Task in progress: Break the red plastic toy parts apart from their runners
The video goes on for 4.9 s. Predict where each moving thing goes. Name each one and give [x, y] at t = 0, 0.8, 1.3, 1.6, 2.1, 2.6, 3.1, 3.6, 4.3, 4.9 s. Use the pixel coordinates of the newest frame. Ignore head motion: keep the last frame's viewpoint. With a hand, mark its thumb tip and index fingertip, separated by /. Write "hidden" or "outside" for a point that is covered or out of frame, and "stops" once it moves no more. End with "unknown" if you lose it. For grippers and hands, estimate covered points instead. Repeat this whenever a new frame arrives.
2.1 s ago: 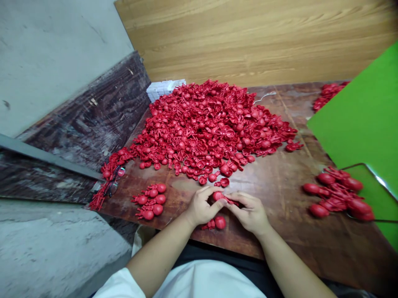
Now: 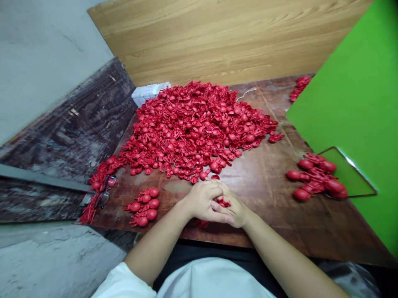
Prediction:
red plastic toy figure: [223, 202] [225, 199] [225, 199] [223, 198] [223, 199] [225, 200] [224, 205] [222, 226] [233, 280] [231, 274]
left hand: [233, 224]/[221, 204] [236, 210]/[219, 204] [233, 220]/[220, 200] [231, 207]/[222, 198] [230, 208]/[223, 199] [233, 208]/[226, 201] [227, 211]/[228, 193] [221, 234]/[223, 225] [219, 264]/[216, 280] outside/[210, 285]
right hand: [212, 205]/[205, 200] [214, 202]/[207, 191] [217, 200]/[211, 199] [229, 222]/[216, 206] [211, 211]/[215, 202] [216, 211]/[218, 205] [212, 229]/[208, 194] [230, 236]/[227, 242] [228, 286]/[235, 297] [227, 282]/[243, 295]

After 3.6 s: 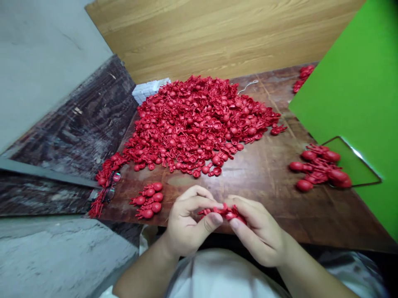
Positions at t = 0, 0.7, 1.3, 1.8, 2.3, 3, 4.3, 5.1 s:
red plastic toy figure: [224, 213] [235, 259] [232, 254] [227, 248] [232, 258] [231, 253] [233, 270] [227, 248]
left hand: [222, 219]/[224, 212] [220, 245]/[219, 260] outside/[213, 265] [218, 246]/[212, 255] [222, 251]/[219, 231] [209, 244]/[220, 240] [217, 278]/[225, 270] [208, 252]/[207, 261]
right hand: [232, 222]/[229, 227] [230, 264]/[236, 274] [229, 260]/[244, 273] [225, 245]/[224, 263] [234, 240]/[242, 278] [224, 232]/[221, 258] [213, 242]/[223, 278] [230, 249]/[211, 225]

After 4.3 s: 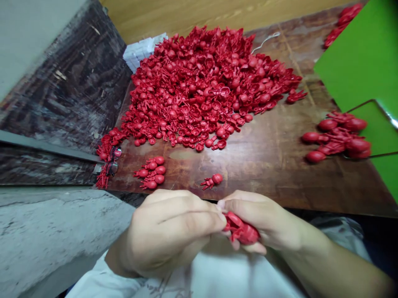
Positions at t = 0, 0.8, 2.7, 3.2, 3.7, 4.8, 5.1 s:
red plastic toy figure: [240, 229] [234, 210] [250, 211] [263, 228] [249, 207] [159, 170] [162, 167]
red plastic toy figure: [213, 181] [213, 181] [213, 181] [213, 181] hidden [212, 181] [220, 171]
left hand: [224, 236]/[233, 229] [212, 214]/[213, 221] [253, 228]/[238, 226] unknown
right hand: [218, 205]/[227, 236] [239, 211]/[215, 191] unknown

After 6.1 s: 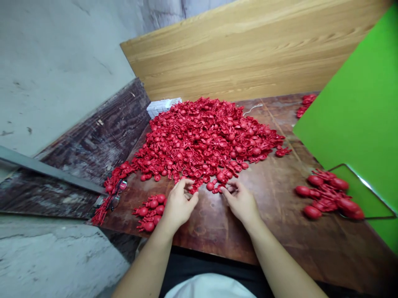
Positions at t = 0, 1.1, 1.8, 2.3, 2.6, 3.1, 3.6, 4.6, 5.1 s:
red plastic toy figure half: [190, 189] [207, 212] [220, 239] [218, 252] [220, 257] [221, 280] [226, 287] [219, 267] [226, 253]
red plastic toy figure half: [229, 187] [233, 179] [228, 241] [226, 250] [228, 254] [228, 277] [232, 285] [223, 269] [228, 255]
left hand: [195, 192]/[193, 184] [217, 215]/[209, 207] [217, 240]/[221, 221] [214, 255]/[221, 227] [214, 264]/[223, 232] outside/[241, 262] outside/[249, 278] [217, 234]/[225, 227] [220, 246]/[227, 291]
right hand: [223, 188]/[226, 185] [235, 177]/[236, 180] [226, 228]/[217, 222] [224, 253]/[215, 234] [224, 261]/[215, 239] outside/[219, 273] outside [224, 250]/[214, 257] [232, 245]/[215, 225]

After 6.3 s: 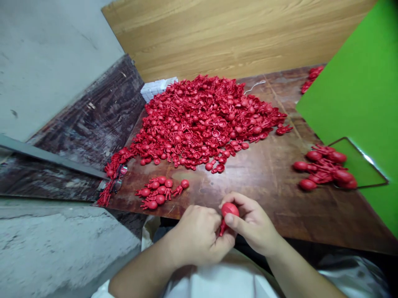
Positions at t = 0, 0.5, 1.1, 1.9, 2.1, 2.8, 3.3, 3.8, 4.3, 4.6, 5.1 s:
red plastic toy figure half: [228, 216] [227, 214] [229, 219] [229, 223] [231, 224] [244, 233] [243, 237] [247, 248] [247, 244] [244, 250] [242, 249]
red plastic toy figure half: [231, 215] [231, 213] [232, 216] [232, 221] [234, 223] [246, 231] [245, 235] [249, 245] [249, 241] [246, 248] [244, 247]
left hand: [230, 232]/[222, 238] [233, 228]/[224, 237] [242, 238]/[230, 246] unknown
right hand: [225, 215]/[223, 211] [233, 225]/[219, 201] [221, 242]/[205, 215] [219, 246]/[206, 218] [219, 246]/[207, 218] [244, 235]/[231, 226] [249, 242]/[237, 234] outside/[247, 246] [249, 264]/[243, 235] [251, 275]/[240, 244] outside/[239, 249]

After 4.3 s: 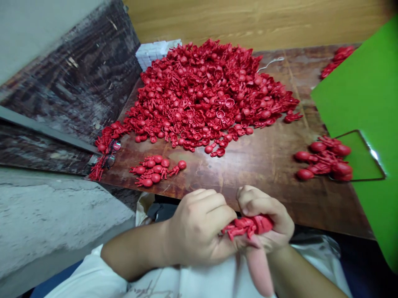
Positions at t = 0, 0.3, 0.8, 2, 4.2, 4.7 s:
red plastic toy figure half: [249, 227] [243, 232] [242, 232] [241, 212] [243, 213] [244, 216]
red plastic toy figure half: [251, 224] [246, 231] [245, 230] [244, 212] stops
left hand: [256, 242]/[229, 229] [251, 241]/[228, 235] [257, 245]/[230, 241] [242, 224]/[221, 224] [249, 234]/[242, 233] unknown
right hand: [251, 247]/[246, 219] [253, 259]/[239, 226] [260, 297]/[238, 230] [248, 260]/[237, 191] [232, 247]/[209, 202] [234, 242]/[212, 214]

